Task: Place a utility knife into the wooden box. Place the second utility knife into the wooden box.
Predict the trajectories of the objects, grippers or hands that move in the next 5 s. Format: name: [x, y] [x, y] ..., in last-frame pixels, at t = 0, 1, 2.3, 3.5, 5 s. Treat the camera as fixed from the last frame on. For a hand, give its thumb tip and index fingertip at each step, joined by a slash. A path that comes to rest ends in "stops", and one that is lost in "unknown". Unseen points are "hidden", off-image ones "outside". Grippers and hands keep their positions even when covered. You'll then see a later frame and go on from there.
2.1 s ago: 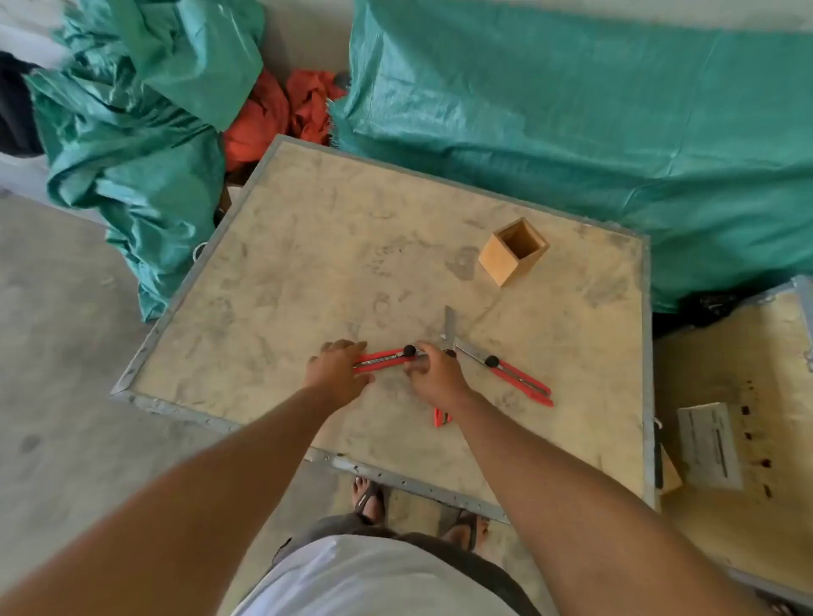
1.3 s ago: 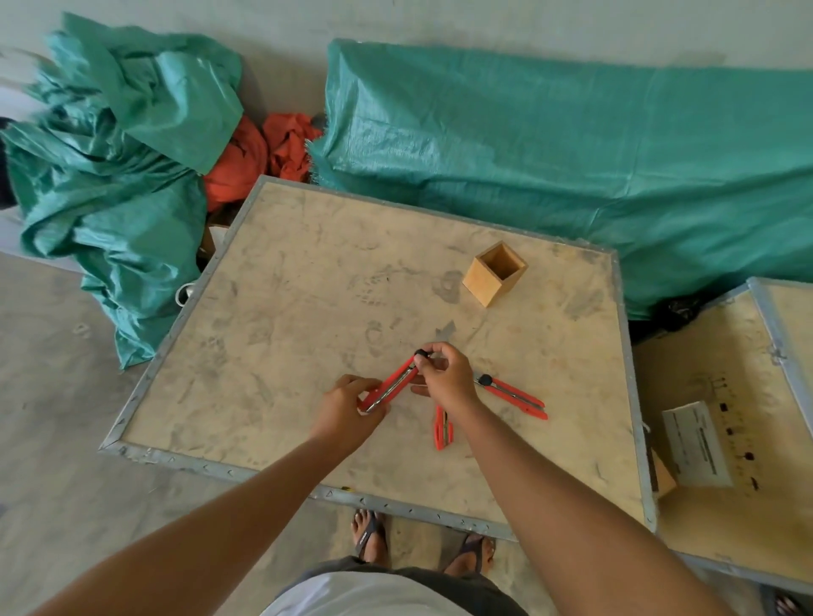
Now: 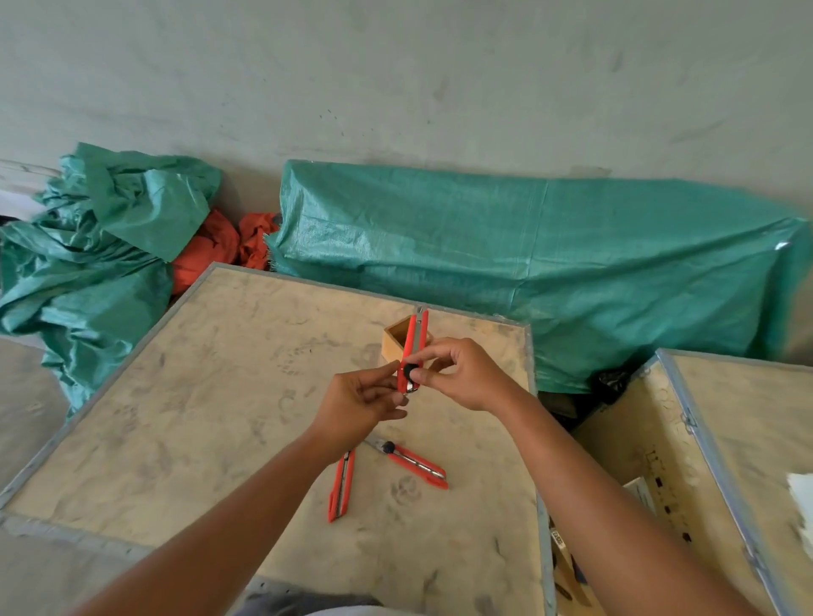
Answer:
red utility knife: [413, 348] [382, 336] [411, 329] stops
red utility knife: [342, 483] [342, 483] [342, 483] [343, 478] [352, 430]
left hand: [401, 402]/[401, 367] [353, 387]/[364, 353] [408, 349]/[388, 319] [340, 507]/[333, 486] [321, 475]/[333, 448]
right hand: [410, 376]/[406, 362] [378, 341]/[381, 339] [424, 327]/[419, 316] [349, 459]/[351, 435] [353, 430]/[340, 438]

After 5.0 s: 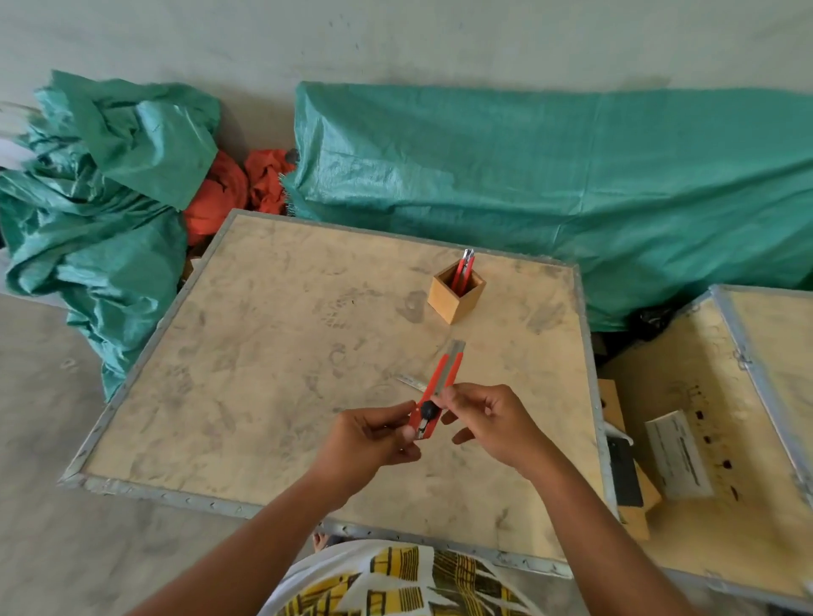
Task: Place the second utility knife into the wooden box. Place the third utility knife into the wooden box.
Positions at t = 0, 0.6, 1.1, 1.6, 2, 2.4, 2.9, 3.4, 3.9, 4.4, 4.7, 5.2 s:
red utility knife: [437, 389] [453, 357] [463, 335] [489, 318] [494, 263] [477, 251] [467, 265] stops
red utility knife: [475, 410] [475, 410] [475, 410] [475, 410] [475, 410] [475, 410] [475, 410] [475, 410] [470, 413] [468, 430] [457, 395] [460, 327]
left hand: [411, 435]/[419, 408] [442, 413]/[442, 376] [452, 397]/[451, 356] [474, 374]/[473, 339] [478, 299]/[468, 275] [472, 296]/[437, 262] [469, 295]/[446, 268] [453, 367]/[443, 344] [430, 388]/[428, 373] [431, 389]/[430, 380] [434, 349]/[432, 330] [453, 366]/[450, 324]
right hand: [445, 391]/[428, 398] [449, 389]/[458, 384] [454, 368]/[467, 363] [492, 328]/[495, 333] [498, 273]/[498, 252] [484, 259]/[477, 246] [487, 281]/[482, 267] [498, 367]/[489, 358] [458, 398]/[449, 389] [453, 408]/[442, 396] [454, 367]/[447, 348] [471, 303]/[479, 280]

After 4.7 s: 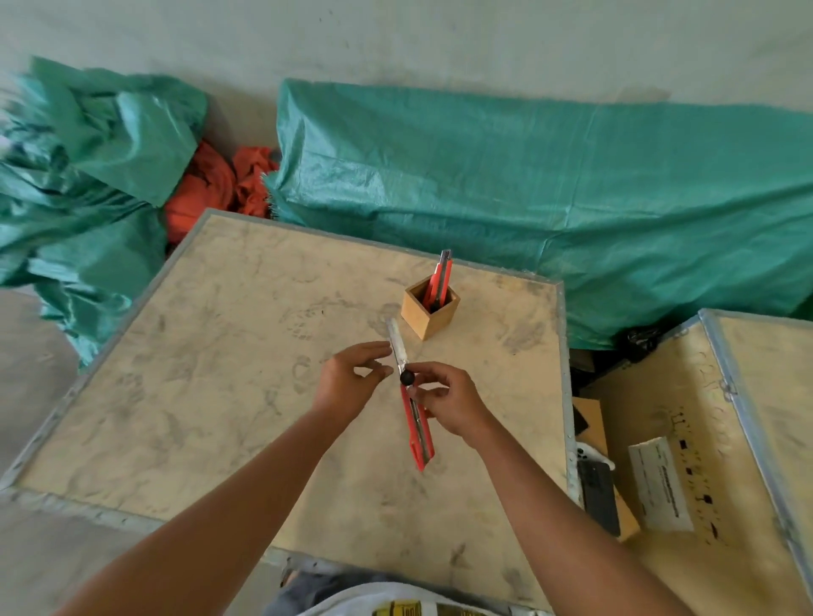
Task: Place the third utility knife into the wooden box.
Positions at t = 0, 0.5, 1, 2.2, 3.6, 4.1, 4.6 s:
red utility knife: [415, 419] [417, 350] [415, 343] [423, 332] [464, 276] [450, 275] [445, 276]
left hand: [390, 371]/[390, 350] [400, 395]/[404, 347] [397, 406]/[402, 344] [401, 398]/[408, 348] [432, 326]/[428, 293] [436, 312]/[412, 276] [431, 310]/[417, 281]
right hand: [412, 391]/[407, 369] [427, 326]/[438, 301] [433, 310]/[432, 298] [409, 359]/[424, 356] [470, 283]/[470, 263] [455, 281]/[451, 267] [449, 282]/[450, 271]

